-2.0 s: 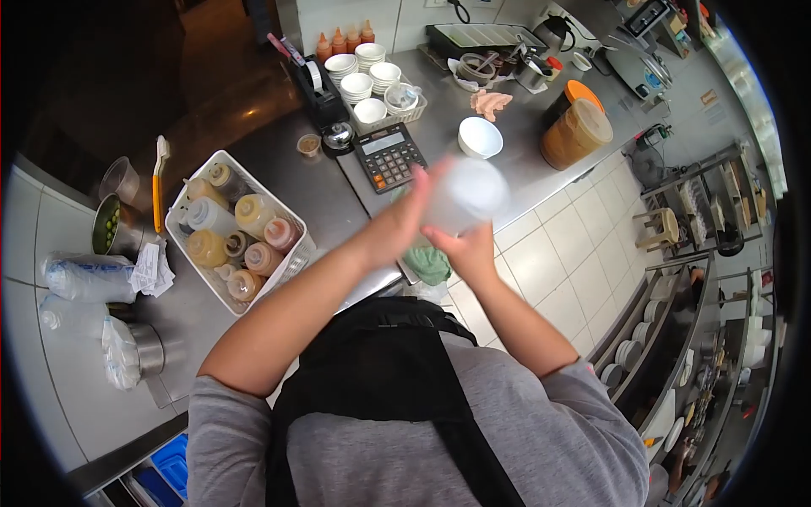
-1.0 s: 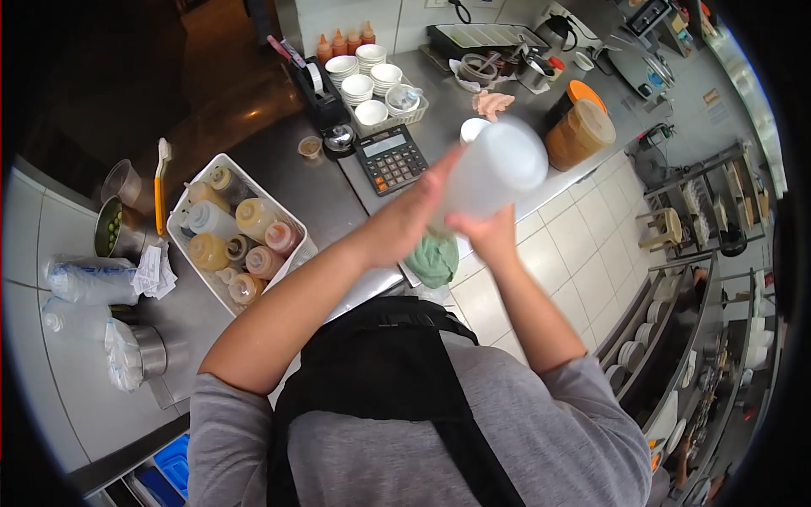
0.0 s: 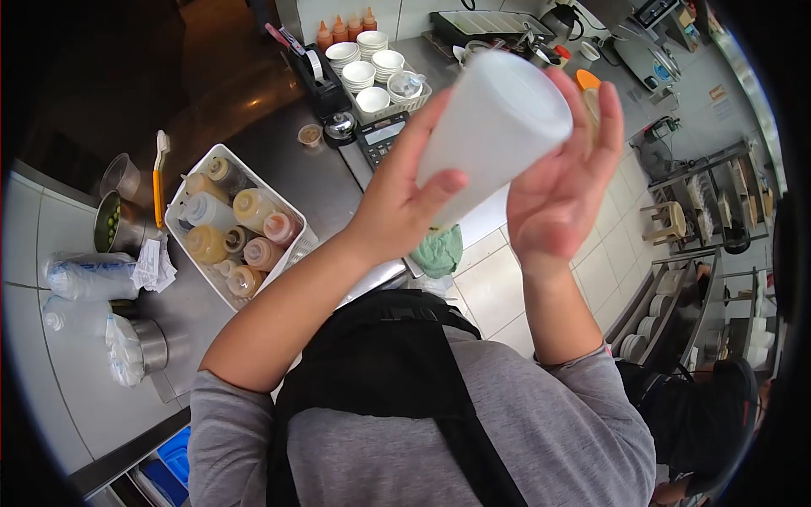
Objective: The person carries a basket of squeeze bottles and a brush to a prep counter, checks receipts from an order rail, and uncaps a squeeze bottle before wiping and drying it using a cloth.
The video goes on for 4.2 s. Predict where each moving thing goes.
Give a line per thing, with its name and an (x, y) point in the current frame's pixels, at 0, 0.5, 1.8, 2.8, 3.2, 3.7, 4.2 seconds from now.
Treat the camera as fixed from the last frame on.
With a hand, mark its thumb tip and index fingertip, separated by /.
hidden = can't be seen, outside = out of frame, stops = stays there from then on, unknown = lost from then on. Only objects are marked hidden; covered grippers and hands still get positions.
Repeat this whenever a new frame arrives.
translucent squeeze bottle with yellow label: (488, 133) (449, 192) (522, 184) (551, 217) (583, 156) (629, 156) (530, 153)
left hand: (465, 193)/(462, 99) (383, 143)/(419, 115) (297, 100)/(385, 63) (345, 85)/(421, 43) (367, 65)/(451, 43) (321, 51)/(427, 35) (339, 61)/(430, 42)
right hand: (553, 232)/(593, 84) (417, 237)/(468, 170) (451, 219)/(532, 144) (468, 241)/(513, 156) (466, 215)/(536, 113) (558, 179)/(598, 105) (487, 194)/(561, 112)

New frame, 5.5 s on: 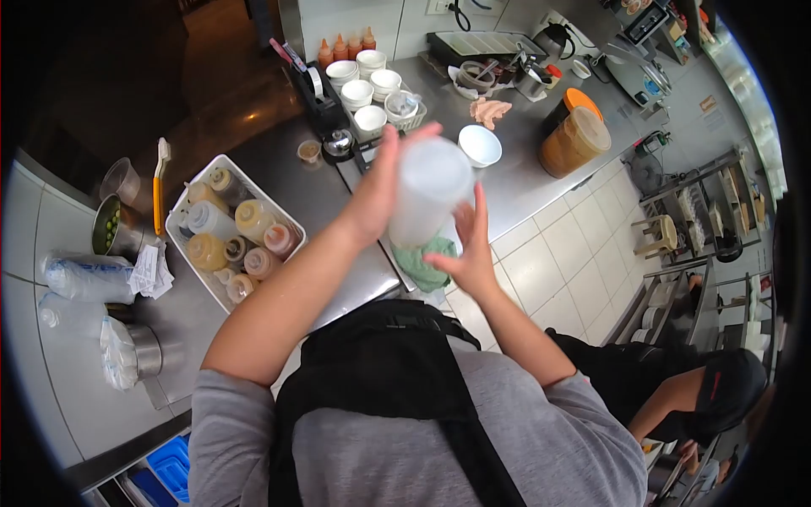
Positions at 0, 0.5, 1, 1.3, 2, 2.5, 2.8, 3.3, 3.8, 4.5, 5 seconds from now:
translucent squeeze bottle with yellow label: (427, 190) (419, 182) (427, 176) (552, 161) (457, 175) (428, 219) (385, 240) (455, 179) (464, 209) (420, 237) (306, 293)
left hand: (391, 126)/(447, 128) (348, 99)/(409, 92) (384, 134)/(424, 129) (349, 57)/(421, 35) (412, 149)/(434, 126) (430, 141)/(467, 128) (422, 163)/(415, 138) (349, 313)/(353, 297) (381, 267)/(376, 226) (421, 309)/(426, 240) (279, 377)/(240, 348)
right hand: (420, 249)/(466, 184) (415, 239)/(457, 174) (413, 225)/(460, 170) (445, 202)/(484, 146) (413, 234)/(453, 172) (419, 249)/(465, 155) (403, 255)/(441, 168) (465, 214)/(462, 196) (504, 205)/(439, 212) (476, 209)/(391, 224) (417, 237)/(370, 219)

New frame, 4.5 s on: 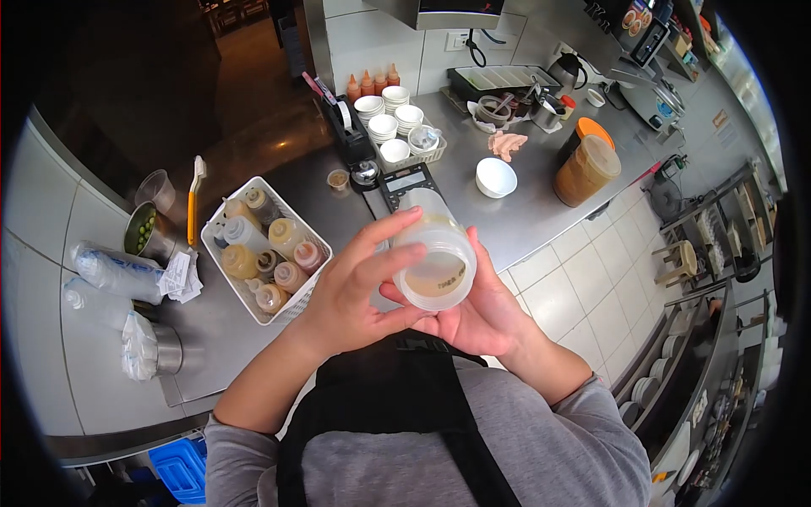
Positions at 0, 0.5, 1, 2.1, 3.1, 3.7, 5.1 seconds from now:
translucent squeeze bottle with yellow label: (430, 251) (329, 297) (158, 330) (182, 325) stops
plain translucent squeeze bottle: (248, 236) (248, 236) (248, 236) (305, 227) (466, 256) (484, 244) (448, 250)
clear squeeze bottle nozzle cap: (237, 229) (237, 229) (237, 229) (276, 158) (409, 255) (411, 263) (424, 264)
left hand: (427, 310)/(428, 245) (298, 364)/(268, 331) (153, 331)/(135, 317) (250, 330)/(241, 254) (426, 260)/(429, 237) (419, 219)/(444, 257) (434, 271)/(432, 206)
right hand: (478, 227)/(406, 240) (427, 250)/(390, 237) (239, 263)/(229, 231) (279, 253)/(276, 240) (490, 278)/(500, 218) (497, 263)/(523, 191) (439, 263)/(464, 222)

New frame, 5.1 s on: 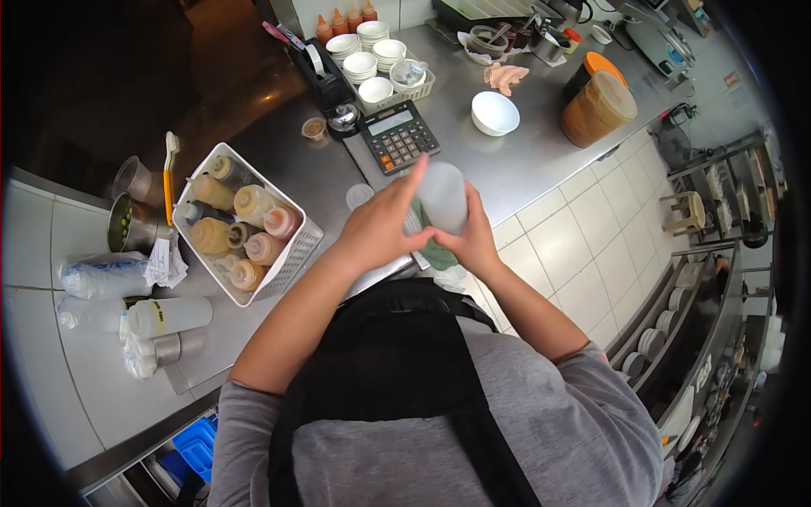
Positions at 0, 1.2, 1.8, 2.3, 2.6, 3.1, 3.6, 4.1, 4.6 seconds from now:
plain translucent squeeze bottle: (442, 200) (515, 71) (592, 181) (571, 178) (505, 115) (475, 147) (452, 141) (459, 165) (467, 166)
clear squeeze bottle nozzle cap: (412, 222) (374, 198) (319, 177) (317, 172) (406, 229) (420, 222) (427, 202) (412, 243) (390, 222)
left hand: (424, 230)/(416, 152) (391, 199)/(398, 113) (341, 178)/(333, 65) (328, 185)/(340, 58) (427, 250)/(442, 143) (440, 242)/(447, 129) (437, 213)/(439, 126) (409, 229)/(413, 142) (402, 229)/(405, 135)
right hand: (430, 218)/(458, 168) (454, 171)/(501, 98) (485, 187)/(543, 118) (456, 195)/(515, 124) (436, 174)/(483, 121) (440, 180)/(488, 124) (430, 162)/(472, 104) (419, 197)/(480, 123) (423, 203)/(468, 140)

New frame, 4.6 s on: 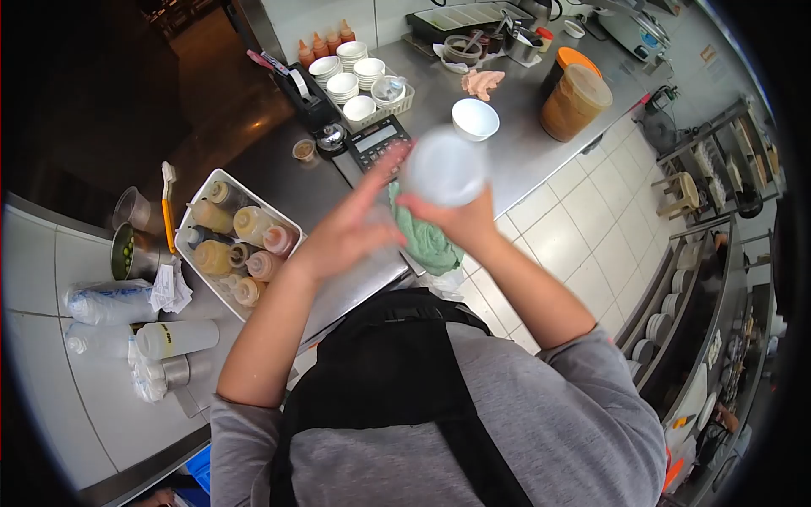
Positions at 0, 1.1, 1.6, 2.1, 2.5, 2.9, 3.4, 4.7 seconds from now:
plain translucent squeeze bottle: (445, 169) (453, 111) (455, 123) (490, 133) (457, 179) (430, 203) (418, 217) (525, 163)
clear squeeze bottle nozzle cap: (378, 226) (373, 247) (395, 228) (394, 202) (403, 225) (390, 220) (373, 215) (368, 214)
left hand: (388, 230)/(386, 146) (387, 248)/(419, 173) (410, 242)/(411, 151) (418, 239)/(429, 112) (415, 244)/(432, 158) (386, 237)/(396, 151) (388, 235)/(393, 151) (386, 217)/(394, 44)
right hand: (408, 207)/(444, 144) (450, 143)/(461, 105) (419, 182)/(460, 125) (422, 177)/(456, 116) (408, 211)/(433, 161) (415, 239)/(440, 187) (414, 238)/(439, 191) (432, 202)/(502, 103)

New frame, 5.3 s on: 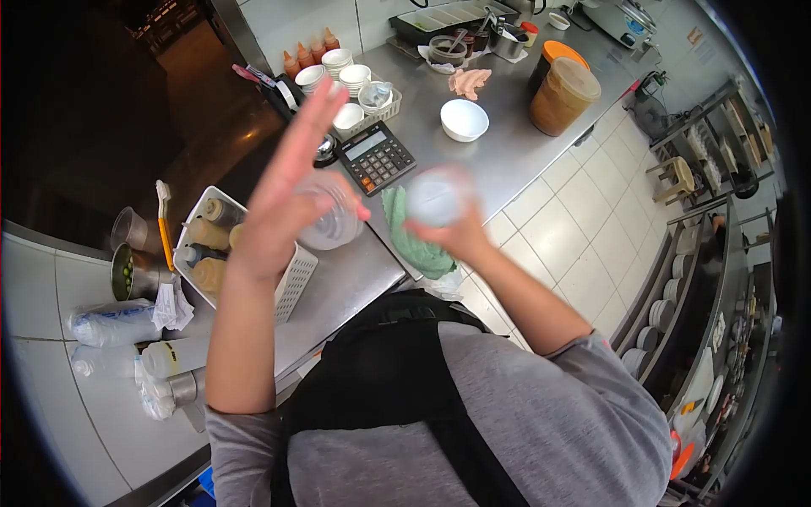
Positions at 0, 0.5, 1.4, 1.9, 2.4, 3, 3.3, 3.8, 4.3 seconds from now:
plain translucent squeeze bottle: (437, 200) (485, 158) (389, 223) (362, 242) (403, 211) (278, 455) (233, 455) (298, 320) (328, 290)
clear squeeze bottle nozzle cap: (327, 210) (370, 241) (382, 223) (328, 275) (344, 255) (358, 236) stops
left hand: (339, 205)/(339, 98) (388, 230)/(401, 133) (397, 224)/(418, 126) (352, 290)/(321, 238) (344, 253)/(356, 218) (316, 492)/(256, 504) outside (217, 300)/(298, 255) (348, 294)/(314, 281)
right hand: (410, 243)/(431, 173) (401, 206)/(411, 131) (406, 216)/(434, 116) (386, 262)/(371, 220) (430, 181)/(378, 206) (334, 443)/(262, 421) (284, 481)/(223, 431) (497, 298)/(488, 306) (561, 368)/(569, 375)

